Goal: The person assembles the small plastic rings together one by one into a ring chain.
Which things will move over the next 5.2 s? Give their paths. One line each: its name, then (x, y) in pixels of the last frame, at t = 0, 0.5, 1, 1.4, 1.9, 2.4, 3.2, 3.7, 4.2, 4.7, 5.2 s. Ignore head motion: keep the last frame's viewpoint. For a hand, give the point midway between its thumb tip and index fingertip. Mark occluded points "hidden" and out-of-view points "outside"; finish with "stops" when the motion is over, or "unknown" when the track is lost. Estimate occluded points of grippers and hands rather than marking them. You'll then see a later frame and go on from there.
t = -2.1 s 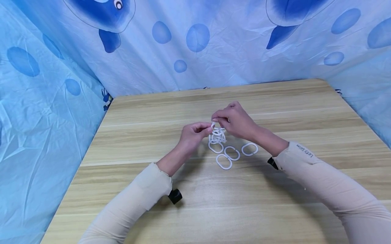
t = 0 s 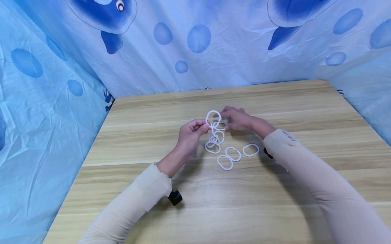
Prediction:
white plastic ring: (221, 126) (221, 126) (222, 125) (223, 125) (226, 121) (228, 117) (225, 119) (224, 120) (223, 120) (222, 120) (219, 127)
right hand: (218, 123) (216, 126) (218, 127) (217, 125) (220, 120) (224, 118) (221, 119) (220, 119) (219, 120) (219, 121) (216, 128)

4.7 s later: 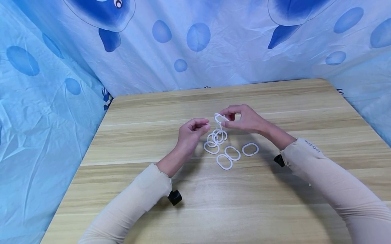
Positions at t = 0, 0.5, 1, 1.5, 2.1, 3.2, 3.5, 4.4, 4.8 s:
white plastic ring: (222, 119) (218, 127) (218, 126) (215, 123) stops
right hand: (218, 120) (215, 127) (218, 122) (230, 123) (241, 131) (246, 150) (247, 153) (249, 151) (244, 149)

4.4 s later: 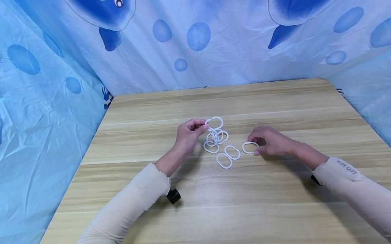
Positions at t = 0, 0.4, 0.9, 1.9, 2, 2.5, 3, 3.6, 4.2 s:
white plastic ring: (250, 148) (247, 151) (248, 152) (246, 146) (245, 147) (246, 148) (248, 147) (247, 139) (242, 124)
right hand: (249, 151) (244, 148) (242, 153) (242, 149) (240, 149) (241, 152) (242, 151) (240, 141) (236, 125)

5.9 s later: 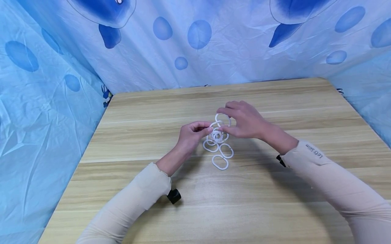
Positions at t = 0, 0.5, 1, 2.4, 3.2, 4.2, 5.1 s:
white plastic ring: (223, 120) (221, 125) (221, 126) (214, 125) (214, 121) stops
right hand: (215, 122) (213, 127) (213, 128) (222, 120) (229, 139) (222, 153) (222, 154)

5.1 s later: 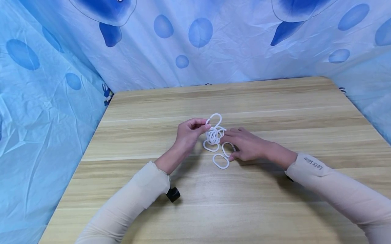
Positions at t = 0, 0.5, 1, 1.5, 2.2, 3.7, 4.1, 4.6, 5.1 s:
white plastic ring: (229, 150) (231, 149) (234, 134) (234, 124) (233, 114) (214, 122) stops
right hand: (222, 153) (225, 152) (227, 135) (229, 126) (228, 114) (209, 123) (209, 122) (208, 121) (212, 120)

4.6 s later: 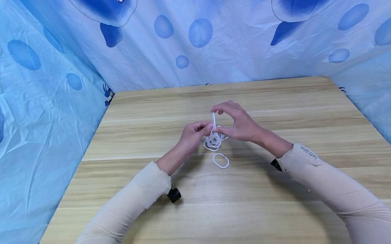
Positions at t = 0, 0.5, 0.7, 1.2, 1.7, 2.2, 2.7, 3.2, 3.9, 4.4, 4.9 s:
white plastic ring: (221, 161) (221, 161) (221, 161) (221, 161) (221, 161) (221, 161) (220, 161) (221, 159) (224, 158) (225, 152) (228, 140)
left hand: (210, 126) (207, 124) (204, 123) stops
right hand: (209, 121) (213, 120) (216, 119) (224, 126) (223, 142) (219, 156) (214, 164) (216, 164) (218, 162) (218, 153) (222, 142)

